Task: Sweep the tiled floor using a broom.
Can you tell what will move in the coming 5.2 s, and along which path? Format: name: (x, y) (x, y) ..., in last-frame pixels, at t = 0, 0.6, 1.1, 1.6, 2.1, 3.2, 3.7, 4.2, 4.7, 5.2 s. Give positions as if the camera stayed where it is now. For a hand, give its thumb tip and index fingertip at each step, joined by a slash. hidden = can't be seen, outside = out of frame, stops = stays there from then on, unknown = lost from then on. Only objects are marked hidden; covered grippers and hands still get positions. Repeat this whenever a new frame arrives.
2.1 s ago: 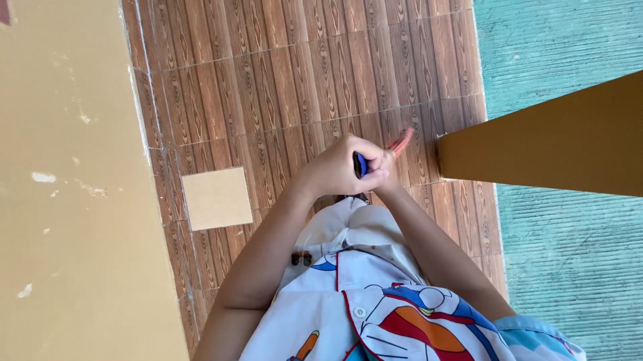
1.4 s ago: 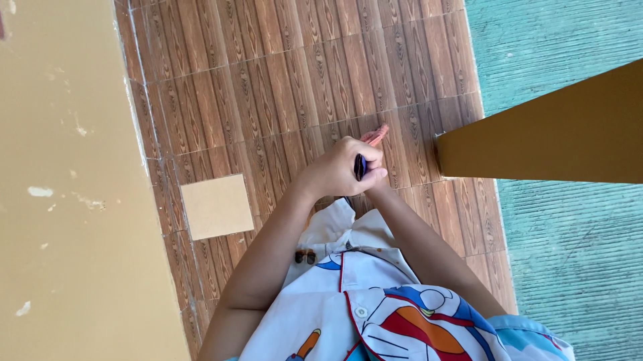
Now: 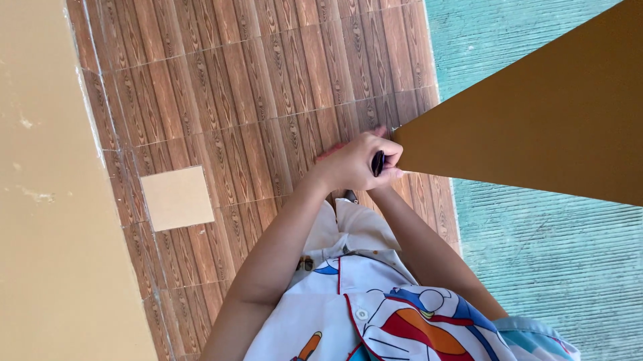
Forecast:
broom with pink head and blue handle: (337, 148) (361, 127) (354, 127) (377, 164) (282, 170) (307, 198) (260, 206) (248, 215) (216, 232) (133, 244)
left hand: (399, 176)/(377, 166) (419, 172)/(398, 162) (399, 174)/(369, 172) (377, 196)/(351, 196) (321, 226)/(299, 225) (291, 252)/(270, 253) (285, 258)/(268, 261) (237, 284)/(212, 289) (213, 285)/(195, 292) (166, 292)/(152, 300)
right hand: (380, 147)/(373, 153) (389, 143)/(382, 149) (368, 141)/(356, 143) (345, 157)/(335, 153) (302, 188)/(299, 183) (290, 217)/(294, 213) (277, 212)/(281, 211) (245, 225)/(249, 221) (220, 258)/(221, 252) (197, 242)/(193, 239)

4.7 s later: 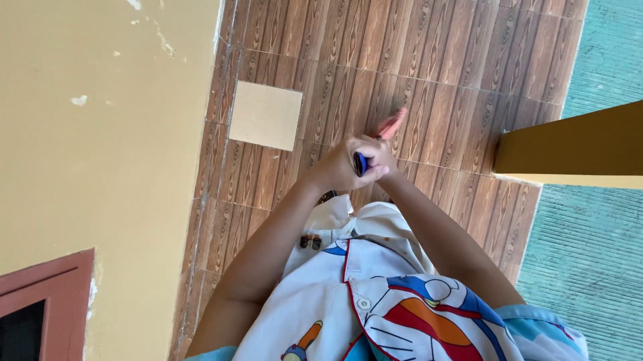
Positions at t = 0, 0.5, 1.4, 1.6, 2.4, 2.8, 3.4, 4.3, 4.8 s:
broom with pink head and blue handle: (389, 127) (293, 110) (271, 116) (328, 118) (312, 131) (286, 114) (215, 136) (186, 129) (193, 141)
left hand: (387, 171)/(363, 173) (350, 156)/(329, 159) (330, 161)/(310, 161) (345, 165)/(323, 166) (336, 168)/(316, 173) (286, 151)/(264, 159) (197, 165)/(180, 169) (146, 169)/(128, 176) (172, 183)/(157, 188)
right hand: (353, 164)/(356, 159) (325, 144)/(321, 140) (304, 143)/(297, 145) (317, 152)/(313, 151) (303, 160)/(307, 161) (284, 137)/(282, 139) (197, 160)/(196, 158) (195, 163)/(196, 160) (220, 166)/(223, 170)

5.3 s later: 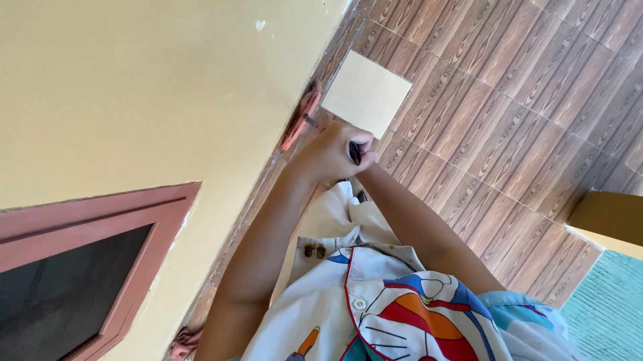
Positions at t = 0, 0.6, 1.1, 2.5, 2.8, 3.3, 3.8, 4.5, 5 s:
broom with pink head and blue handle: (304, 117) (383, 125) (379, 133) (272, 167) (346, 195) (281, 179) (371, 207) (437, 237) (379, 201)
left hand: (376, 161)/(361, 163) (411, 180)/(385, 184) (417, 186)/(401, 184) (302, 224)/(280, 220) (318, 231)/(299, 230) (330, 247)/(311, 241) (373, 264)/(356, 264) (416, 269)/(398, 268) (419, 287)/(402, 284)
right hand: (380, 162)/(356, 163) (440, 176)/(423, 181) (403, 152)/(402, 157) (293, 168)/(291, 161) (317, 200)/(319, 197) (307, 185)/(302, 185) (346, 207)/(343, 204) (384, 229)/(387, 227) (362, 206)/(359, 206)

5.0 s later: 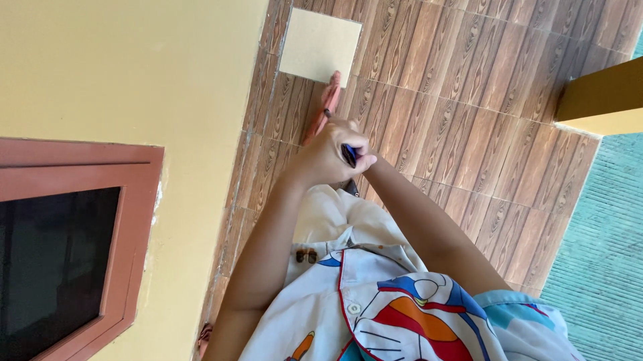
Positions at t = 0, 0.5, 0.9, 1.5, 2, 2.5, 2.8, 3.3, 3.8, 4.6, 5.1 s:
broom with pink head and blue handle: (328, 108) (385, 115) (315, 80) (372, 93) (398, 118) (379, 128) (397, 146) (378, 158) (378, 175) (277, 171) (224, 175)
left hand: (374, 163)/(356, 164) (378, 153)/(360, 155) (366, 148)/(349, 145) (355, 133)/(332, 132) (390, 166)/(373, 164) (404, 198)/(384, 196) (410, 210)/(389, 206) (374, 219)/(353, 220) (348, 221)/(333, 222) (287, 227)/(269, 225) (256, 231)/(240, 237)
right hand: (325, 135)/(323, 136) (344, 142)/(343, 146) (322, 117)/(323, 117) (330, 126)/(336, 121) (361, 151)/(363, 148) (361, 142)/(358, 137) (367, 180)/(368, 175) (342, 181)/(347, 176) (337, 198)/(340, 189) (275, 206)/(279, 202) (249, 194)/(246, 186)

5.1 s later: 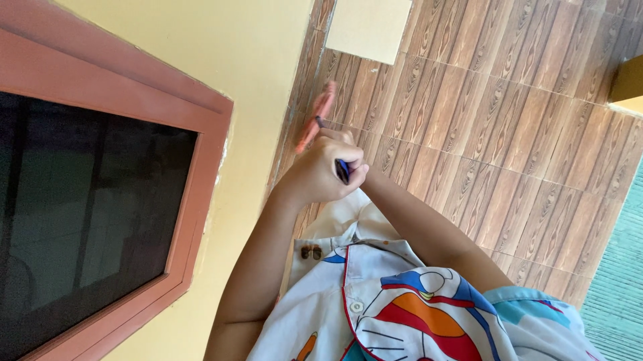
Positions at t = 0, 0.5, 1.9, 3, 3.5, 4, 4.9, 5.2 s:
broom with pink head and blue handle: (318, 118) (398, 140) (292, 173) (358, 192) (312, 191) (443, 240) (431, 241) (328, 213)
left hand: (366, 170)/(350, 174) (403, 192)/(386, 190) (322, 230)/(304, 229) (360, 249)/(343, 245) (368, 251)/(350, 252) (407, 263)/(394, 263) (398, 277)/(383, 278) (366, 284)/(346, 287)
right hand: (329, 148)/(325, 140) (369, 178)/(371, 173) (295, 201)/(298, 197) (337, 214)/(337, 211) (328, 203)/(325, 202) (386, 238)/(386, 228) (374, 241)/(377, 231) (332, 233)/(333, 227)

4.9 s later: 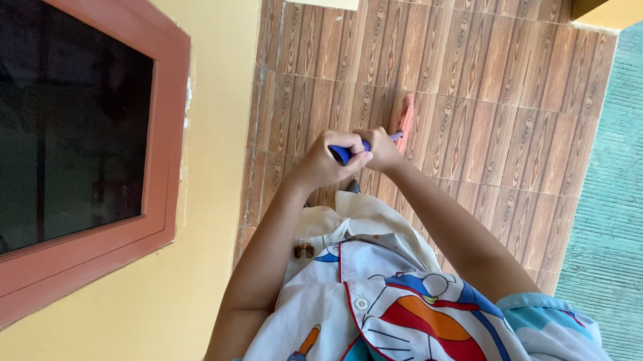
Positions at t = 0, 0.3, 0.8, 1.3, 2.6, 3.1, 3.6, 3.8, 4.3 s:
broom with pink head and blue handle: (402, 130) (295, 114) (324, 143) (232, 148) (356, 170) (327, 166) (383, 191) (330, 185) (356, 198)
left hand: (369, 157)/(355, 162) (335, 159)/(316, 165) (297, 176)/(280, 181) (263, 195)/(245, 197) (325, 207)/(309, 212) (361, 220)/(341, 222) (346, 223)/(329, 228) (337, 254)/(316, 263) (331, 239)/(315, 244)
right hand: (351, 156)/(352, 146) (307, 152)/(307, 146) (298, 168)/(298, 168) (254, 163)/(252, 160) (321, 187)/(320, 182) (324, 189)/(321, 188) (330, 205)/(330, 195) (311, 210)/(315, 208) (319, 221)/(318, 211)

